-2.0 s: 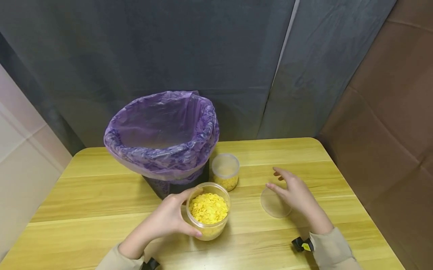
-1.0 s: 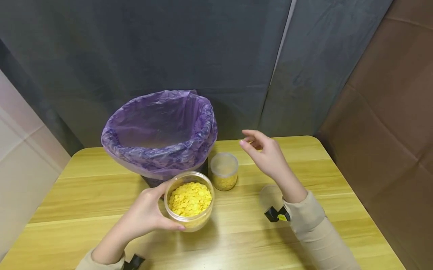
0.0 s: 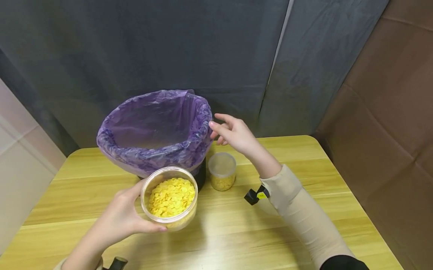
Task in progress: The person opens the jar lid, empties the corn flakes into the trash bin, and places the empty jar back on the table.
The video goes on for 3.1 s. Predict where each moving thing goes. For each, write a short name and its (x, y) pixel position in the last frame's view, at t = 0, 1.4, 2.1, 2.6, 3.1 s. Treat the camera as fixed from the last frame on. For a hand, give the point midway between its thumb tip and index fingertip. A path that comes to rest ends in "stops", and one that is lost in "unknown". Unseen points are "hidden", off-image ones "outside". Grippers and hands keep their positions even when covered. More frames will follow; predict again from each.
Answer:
large clear plastic jar: (170, 199) (143, 197) (124, 192) (109, 186) (95, 177)
left hand: (158, 202) (132, 204) (111, 198) (98, 191) (86, 182)
right hand: (203, 119) (192, 121) stops

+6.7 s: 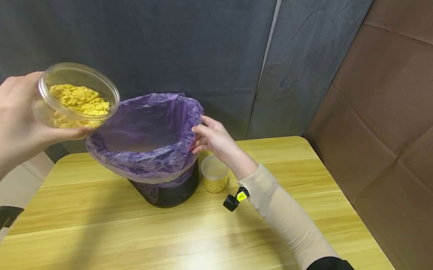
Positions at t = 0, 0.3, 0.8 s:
left hand: (67, 106) (65, 102) (61, 97)

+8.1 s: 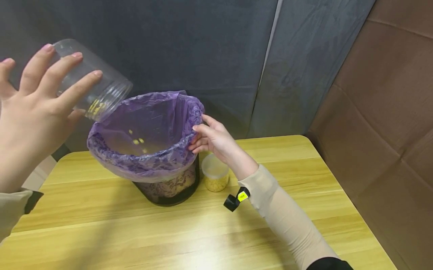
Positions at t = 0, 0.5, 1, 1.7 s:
large clear plastic jar: (87, 79) (89, 80) (95, 84) (97, 88)
left hand: (77, 92) (82, 92) (81, 91) (52, 95)

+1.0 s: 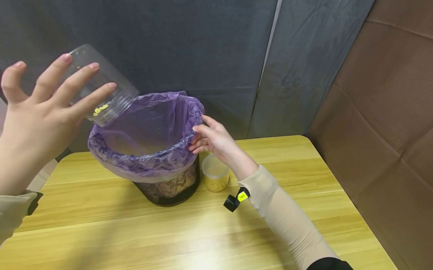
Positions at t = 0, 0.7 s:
left hand: (82, 92) (53, 96)

